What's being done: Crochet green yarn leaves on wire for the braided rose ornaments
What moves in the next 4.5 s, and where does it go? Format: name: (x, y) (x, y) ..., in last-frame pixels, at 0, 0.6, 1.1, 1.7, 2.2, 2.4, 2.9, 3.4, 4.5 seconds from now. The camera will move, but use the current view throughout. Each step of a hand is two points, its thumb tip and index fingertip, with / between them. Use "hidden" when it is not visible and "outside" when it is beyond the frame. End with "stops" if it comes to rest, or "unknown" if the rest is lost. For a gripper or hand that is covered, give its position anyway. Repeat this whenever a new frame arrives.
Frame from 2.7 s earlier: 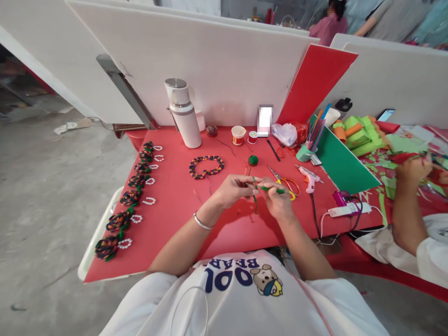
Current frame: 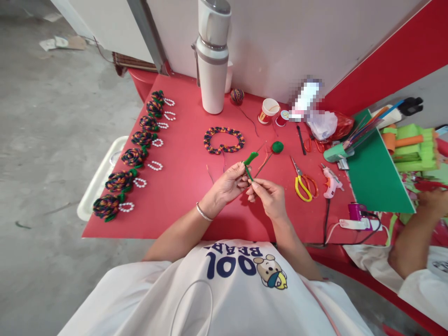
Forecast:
green-handled crochet hook: (251, 159) (252, 160) (254, 161) (256, 164) (258, 165) (258, 165) (260, 166) (261, 167) (291, 200)
green crocheted yarn strip: (249, 175) (250, 175) (250, 175) (251, 175) (251, 175) (251, 175) (252, 176) (251, 176) (272, 183)
left hand: (248, 165)/(247, 170) (251, 166)/(246, 170) (249, 168)/(247, 172) (250, 168)/(245, 175) (251, 170)/(248, 174) (252, 170)/(248, 174) (252, 171)/(249, 176) (254, 171)/(249, 177) (279, 196)/(276, 185)
right hand: (253, 183)/(248, 181) (253, 182)/(248, 181) (252, 181)/(248, 181) (252, 181)/(247, 180) (253, 180)/(247, 177) (253, 179)/(247, 177) (254, 178)/(248, 175) (254, 177)/(249, 175) (279, 196)/(275, 186)

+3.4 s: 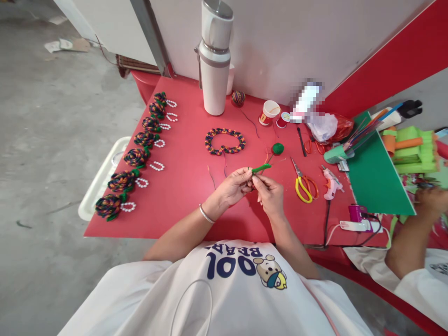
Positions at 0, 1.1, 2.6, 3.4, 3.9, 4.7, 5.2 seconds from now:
green-handled crochet hook: (262, 168) (291, 201) (315, 202) (298, 198) (260, 166) (260, 165) (258, 168)
green crocheted yarn strip: (252, 176) (272, 184) (290, 193) (277, 194) (248, 169) (245, 168) (244, 169)
left hand: (254, 172)/(249, 178) (279, 197)/(277, 186) (279, 185)/(282, 176) (285, 190)/(276, 188) (256, 174)/(250, 165) (246, 168)/(241, 168) (245, 163)/(239, 169)
right hand: (254, 178)/(249, 176) (279, 196)/(276, 187) (312, 198)/(301, 190) (290, 193)/(279, 185) (260, 158)/(243, 161) (250, 165)/(247, 162) (248, 169)/(244, 163)

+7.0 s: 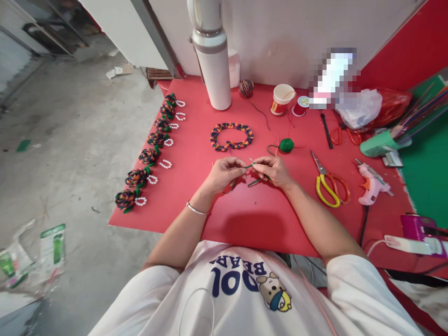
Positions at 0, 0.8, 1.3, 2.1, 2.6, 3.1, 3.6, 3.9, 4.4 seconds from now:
green-handled crochet hook: (262, 175) (264, 174) (264, 173) (262, 166) (262, 164) (265, 172) stops

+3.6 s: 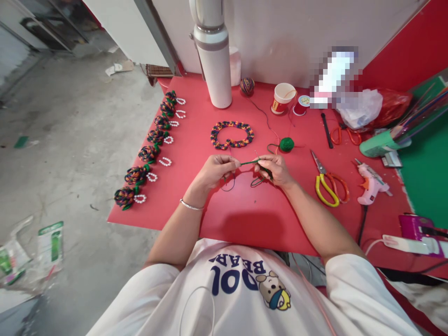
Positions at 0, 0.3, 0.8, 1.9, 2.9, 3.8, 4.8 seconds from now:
right hand: (258, 161)/(255, 164) (258, 162)/(254, 164) (257, 162)/(254, 164) (254, 164)/(254, 166) (251, 166)/(252, 168) stops

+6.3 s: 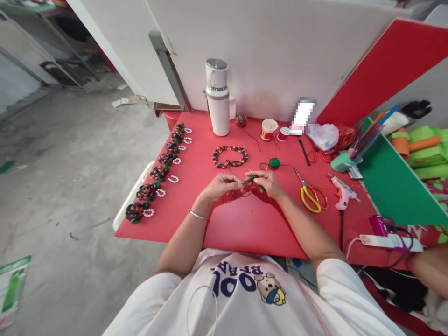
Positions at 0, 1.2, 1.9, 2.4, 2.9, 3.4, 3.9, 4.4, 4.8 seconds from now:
green-handled crochet hook: (255, 180) hidden (289, 170) (307, 193) (318, 194) (304, 187) (307, 201) (300, 204) (296, 206)
green crocheted yarn strip: (246, 183) (276, 191) (269, 175) (279, 183) (286, 184) (296, 183) (285, 195) (282, 189) (272, 190)
left hand: (245, 186)/(242, 187) (284, 188)/(280, 188) (272, 159)/(266, 167) (279, 174)/(271, 176) (262, 176)/(273, 162) (244, 155)/(253, 148) (290, 184)/(291, 180) (289, 184)/(286, 173) (282, 187)/(280, 177)
right hand: (254, 180)/(245, 175) (289, 190)/(278, 176) (327, 194)/(359, 168) (297, 183)/(286, 173) (319, 184)/(300, 176) (324, 178)/(303, 180) (309, 187)/(290, 186) (298, 193)/(285, 185) (286, 201)/(283, 186)

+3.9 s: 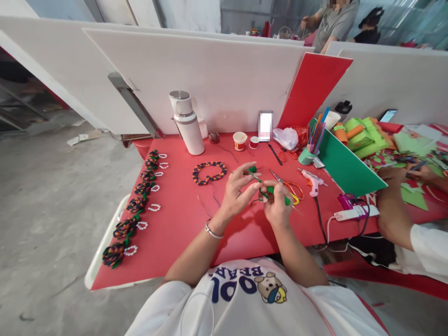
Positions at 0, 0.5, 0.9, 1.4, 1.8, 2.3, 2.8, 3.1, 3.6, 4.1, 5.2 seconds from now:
green-handled crochet hook: (279, 195) (274, 199) (271, 201) (275, 197) (278, 192) stops
green crocheted yarn strip: (261, 194) (257, 190) (250, 193) (243, 197) (245, 193) (249, 191) (248, 193) stops
left hand: (261, 184)/(262, 180) (260, 184)/(258, 175) (256, 188)/(254, 180) (251, 192)/(251, 185) (251, 193)/(250, 191) (250, 193)/(253, 187) stops
right hand: (277, 183)/(264, 186) (270, 190)/(259, 186) (262, 199)/(257, 187) (277, 196)/(260, 192) (281, 190)/(265, 192) stops

